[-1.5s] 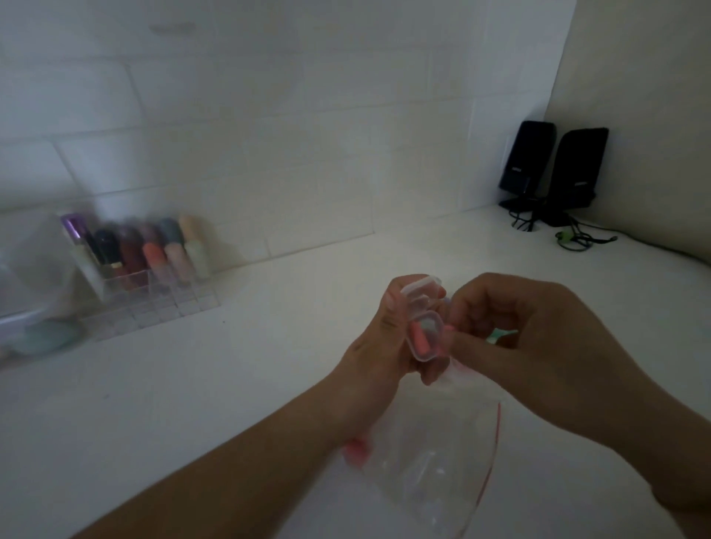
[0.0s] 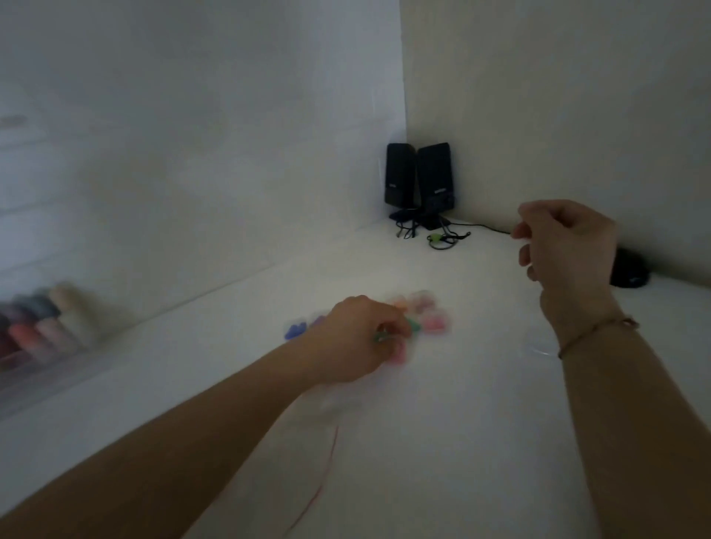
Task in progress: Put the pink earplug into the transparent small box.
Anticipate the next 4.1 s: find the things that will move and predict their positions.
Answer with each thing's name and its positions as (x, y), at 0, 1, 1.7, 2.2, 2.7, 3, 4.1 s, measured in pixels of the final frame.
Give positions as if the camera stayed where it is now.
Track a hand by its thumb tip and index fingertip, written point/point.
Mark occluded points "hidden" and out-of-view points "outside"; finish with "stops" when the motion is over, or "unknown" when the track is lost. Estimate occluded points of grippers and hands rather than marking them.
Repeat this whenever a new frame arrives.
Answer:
small transparent box: (397, 351) hidden hidden hidden (313, 365) stops
small transparent box: hidden hidden (269, 337) (238, 367) hidden hidden hidden
left hand: (405, 343)/(412, 340) (536, 303)/(540, 285) (253, 331)/(301, 335) (246, 380)/(266, 380) unknown
right hand: (527, 204)/(520, 212) (672, 221)/(672, 220) (289, 327)/(284, 325) (257, 365)/(267, 368) unknown

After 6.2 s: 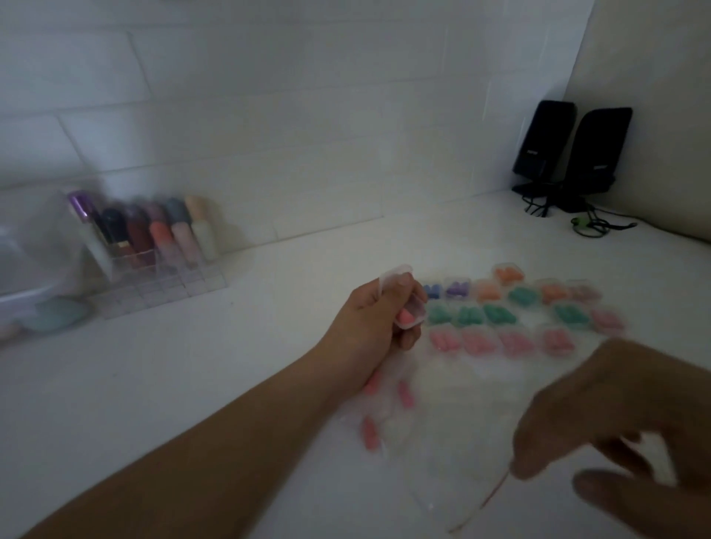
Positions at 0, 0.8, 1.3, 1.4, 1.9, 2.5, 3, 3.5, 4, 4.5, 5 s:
clear plastic zip bag: (439, 445) (439, 436) (439, 425) stops
small transparent box: hidden hidden hidden (402, 291) (422, 319) (451, 318) (611, 332) (605, 335) (600, 338) (595, 342) (595, 342)
small transparent box: hidden hidden hidden hidden hidden hidden hidden hidden outside (627, 243) (463, 302)
pink earplug: hidden hidden hidden (394, 315) (409, 335) (420, 322) hidden hidden hidden hidden hidden
pink earplug: (405, 393) (443, 346) (473, 309) (480, 300) (434, 316) (462, 318) hidden hidden hidden hidden hidden

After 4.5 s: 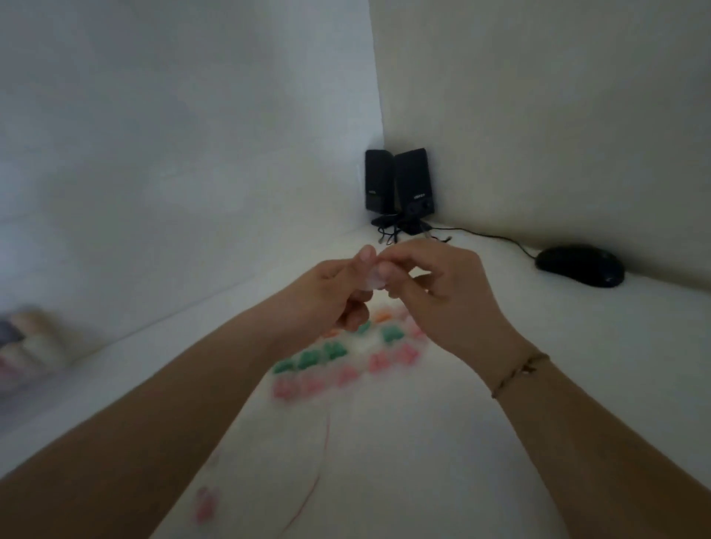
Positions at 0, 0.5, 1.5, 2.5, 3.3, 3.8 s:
clear plastic zip bag: (264, 467) (264, 467) hidden hidden hidden (342, 432)
small transparent box: (375, 276) (255, 360) hidden hidden hidden hidden
left hand: (382, 241)/(396, 294) (237, 354)/(259, 380) unknown
right hand: (381, 262)/(377, 267) (263, 364)/(266, 364) unknown

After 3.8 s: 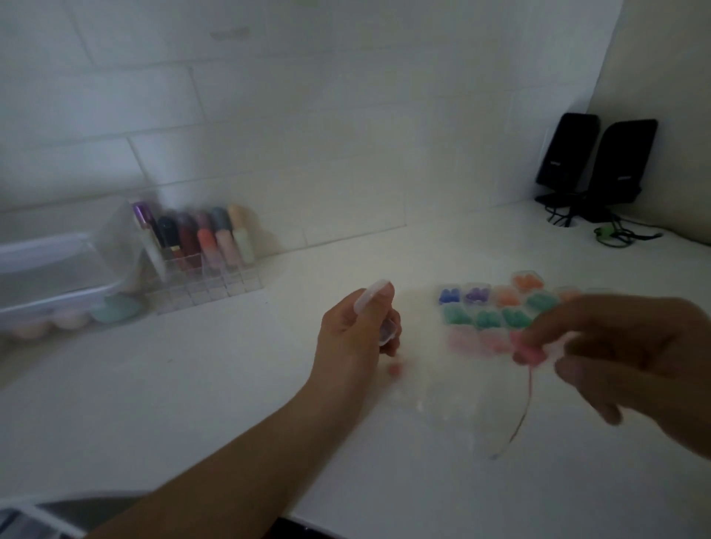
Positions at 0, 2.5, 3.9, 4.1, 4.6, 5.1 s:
clear plastic zip bag: (461, 400) hidden (491, 416) stops
small transparent box: hidden hidden (490, 338) (489, 341) (591, 352) (681, 322)
pink earplug: hidden hidden (483, 347) (477, 350) (587, 353) (678, 323)
pink earplug: (394, 369) hidden (481, 329) (480, 340) (558, 348) (648, 322)

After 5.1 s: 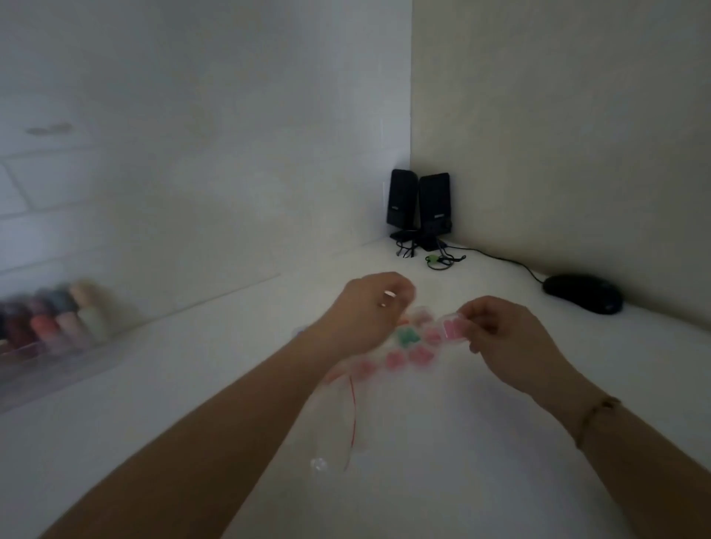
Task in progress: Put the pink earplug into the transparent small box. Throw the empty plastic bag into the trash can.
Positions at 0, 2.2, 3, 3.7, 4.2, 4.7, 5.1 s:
clear plastic zip bag: (324, 428) (324, 428) (437, 438) outside outside outside outside
small transparent box: (452, 327) (443, 349) (443, 349) (443, 349) (443, 349) hidden hidden
left hand: (409, 290)/(414, 286) (239, 358)/(231, 331) (351, 340)/(350, 357) outside outside outside outside
right hand: (451, 321)/(456, 323) (290, 400)/(340, 415) (516, 410)/(492, 433) outside outside outside outside

